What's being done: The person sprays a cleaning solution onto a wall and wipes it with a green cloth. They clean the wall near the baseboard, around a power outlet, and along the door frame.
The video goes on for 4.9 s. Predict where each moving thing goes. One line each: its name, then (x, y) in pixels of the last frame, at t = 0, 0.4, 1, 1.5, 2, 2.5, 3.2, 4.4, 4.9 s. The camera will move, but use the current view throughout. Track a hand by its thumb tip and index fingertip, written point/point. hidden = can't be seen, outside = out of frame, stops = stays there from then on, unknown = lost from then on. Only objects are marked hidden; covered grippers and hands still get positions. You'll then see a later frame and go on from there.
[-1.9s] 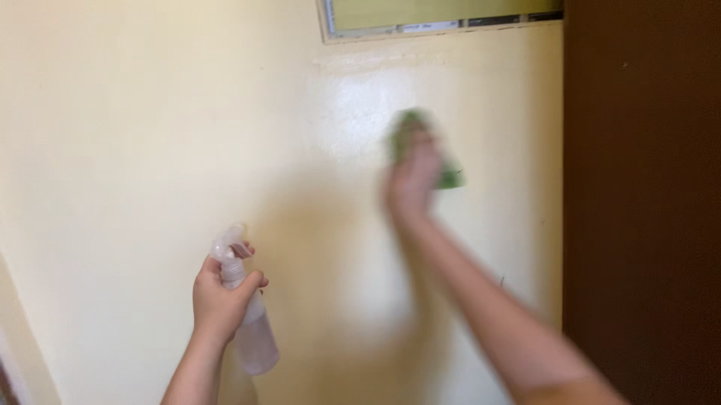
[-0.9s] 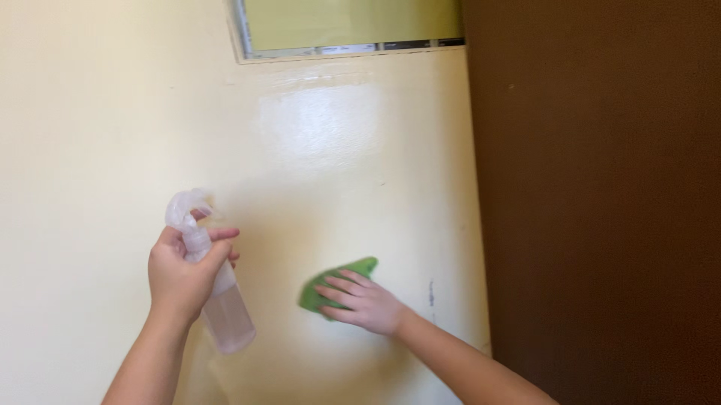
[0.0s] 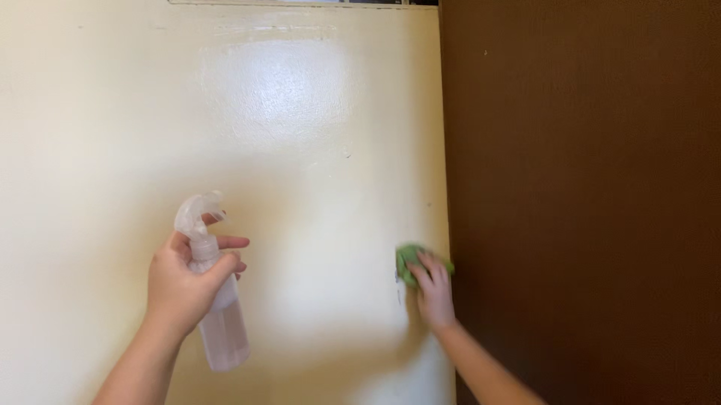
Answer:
clear spray bottle: (215, 286) (214, 293) (218, 300) (208, 311) (210, 312) (206, 313) (201, 321) (158, 323) (98, 345)
green cloth: (418, 263) (435, 146) (451, 232) (459, 199) (451, 209) (436, 208) (392, 207) (316, 184) (256, 301)
left hand: (231, 257)/(221, 221) (228, 264)/(219, 229) (228, 270)/(218, 235) (224, 279)/(212, 243) (223, 281)/(213, 244) (219, 284)/(212, 249) (217, 298)/(207, 267) (169, 289)/(156, 260) (110, 306)/(86, 278)
right hand: (423, 277)/(410, 259) (440, 173)/(439, 148) (451, 246)/(452, 222) (458, 214)/(459, 190) (451, 226)/(452, 201) (440, 227)/(438, 203) (395, 228)/(381, 205) (310, 207)/(296, 199) (254, 323)/(238, 320)

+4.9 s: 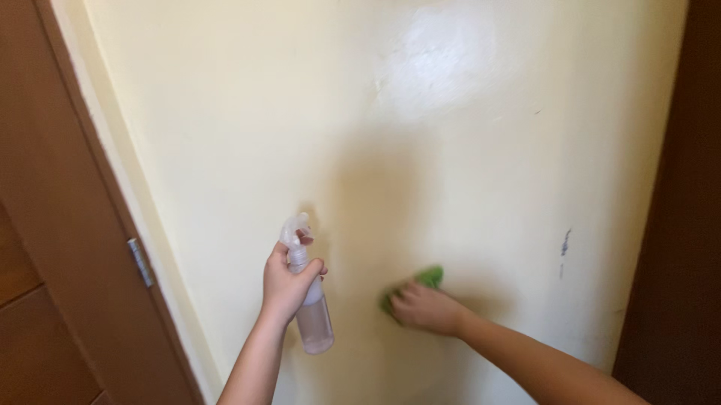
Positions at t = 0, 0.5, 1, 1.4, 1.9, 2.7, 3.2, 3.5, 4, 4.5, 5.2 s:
clear spray bottle: (308, 287) (297, 288) (296, 264) (294, 249) (255, 258) (224, 248) (211, 267) (207, 271) (206, 303) (239, 364) (256, 387)
green cloth: (412, 288) (431, 71) (397, 251) (453, 45) (371, 120) (351, 42) (346, 293) (315, 126) (285, 210) (353, 337) (363, 350)
left hand: (318, 261)/(306, 235) (309, 267)/(300, 236) (311, 242)/(302, 222) (308, 226)/(297, 198) (269, 234)/(256, 214) (239, 217)/(226, 201) (224, 236)/(206, 201) (226, 242)/(209, 205) (224, 278)/(209, 239) (254, 343)/(245, 305) (275, 359)/(265, 324)
right hand: (407, 307)/(394, 300) (406, 84)/(402, 60) (399, 281)/(384, 274) (422, 67)/(413, 46) (352, 151)/(337, 136) (320, 57)/(307, 35) (342, 324)/(335, 315) (298, 154)/(290, 145) (271, 242)/(255, 221) (351, 372)/(345, 368) (360, 379)/(346, 365)

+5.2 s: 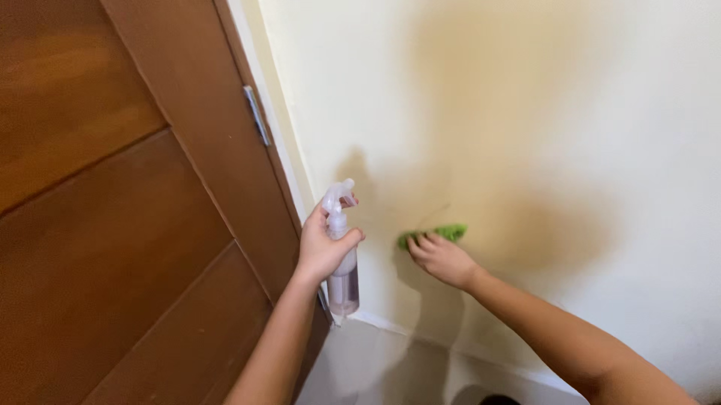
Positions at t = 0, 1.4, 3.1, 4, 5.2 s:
clear spray bottle: (340, 251) (365, 275) (396, 269) (459, 284) (604, 381)
green cloth: (433, 235) (442, 215) (653, 131) hidden outside
left hand: (359, 232)/(350, 197) (382, 262)/(375, 230) (414, 258)/(409, 225) (479, 279)/(482, 235) (641, 390)/(658, 335)
right hand: (424, 258)/(413, 243) (426, 242)/(417, 232) (622, 131)/(624, 115) outside outside

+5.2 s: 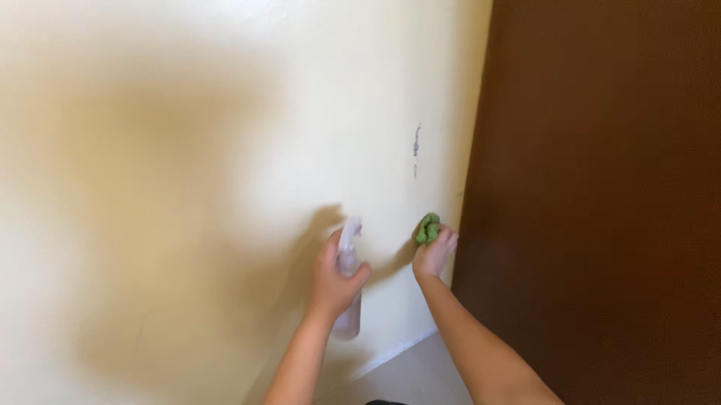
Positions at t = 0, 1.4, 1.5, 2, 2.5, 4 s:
clear spray bottle: (348, 279) (364, 302) (361, 300) (341, 311) (314, 327) (314, 336)
green cloth: (427, 230) (443, 223) (441, 190) (411, 237) (407, 216) (403, 214)
left hand: (363, 266)/(349, 229) (386, 291)/(379, 256) (384, 290)/(378, 256) (358, 295)/(355, 259) (332, 309)/(327, 275) (330, 316)/(322, 280)
right hand: (427, 245)/(436, 226) (446, 216)/(457, 209) (446, 183)/(456, 174) (414, 246)/(415, 235) (413, 221)/(415, 204) (404, 218)/(406, 205)

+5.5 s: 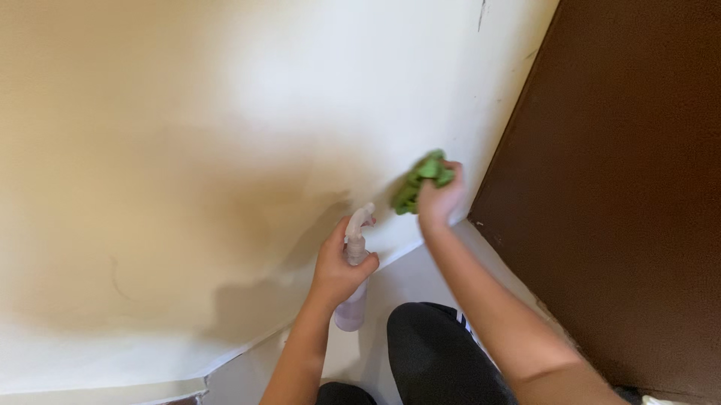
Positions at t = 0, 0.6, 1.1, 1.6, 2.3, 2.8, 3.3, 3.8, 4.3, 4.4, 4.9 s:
clear spray bottle: (354, 269) (349, 264) (347, 264) (344, 292) (387, 257) (320, 275) (185, 369) (178, 391) (307, 287) (313, 281) (230, 315)
green cloth: (421, 181) (430, 198) (404, 202) (437, 222) (458, 270) (423, 281) (347, 285) (366, 297) (388, 291) (383, 287) (391, 227)
left hand: (373, 253)/(368, 218) (368, 248)/(365, 215) (365, 250)/(361, 216) (363, 280)/(361, 243) (402, 253)/(388, 223) (334, 272)/(318, 253) (194, 347)/(172, 338) (183, 365)/(160, 358) (315, 300)/(303, 281) (323, 295)/(309, 276) (243, 301)/(219, 271)
right hand: (430, 178)/(440, 166) (453, 179)/(454, 173) (413, 197)/(421, 195) (454, 209)/(461, 205) (467, 261)/(477, 250) (429, 269)/(436, 257) (350, 271)/(354, 260) (371, 280)/(373, 268) (394, 284)/(403, 270) (388, 279)/(397, 263) (403, 224)/(419, 213)

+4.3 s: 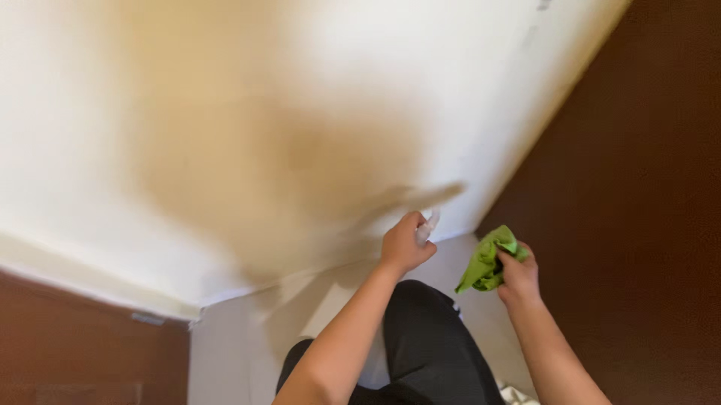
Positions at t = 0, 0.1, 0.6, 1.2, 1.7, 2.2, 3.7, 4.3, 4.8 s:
clear spray bottle: (424, 233) (428, 229) (364, 237) (369, 261) (369, 268) (368, 263) (240, 348) (209, 367) (203, 373)
green cloth: (489, 258) (484, 253) (490, 203) (435, 191) (511, 181) (509, 201) (318, 228) (234, 250) (201, 198)
left hand: (430, 246)/(421, 226) (435, 244)/(425, 224) (377, 228)/(361, 197) (380, 251)/(375, 219) (382, 258)/(376, 225) (381, 257)/(373, 221) (250, 329)/(219, 303) (222, 353)/(187, 328) (209, 350)/(175, 332)
right hand: (498, 251)/(508, 241) (492, 246)/(502, 234) (505, 202)/(523, 195) (442, 208)/(443, 187) (516, 184)/(519, 184) (521, 202)/(535, 197) (312, 236)/(332, 231) (248, 216)/(251, 215) (200, 225)/(162, 211)

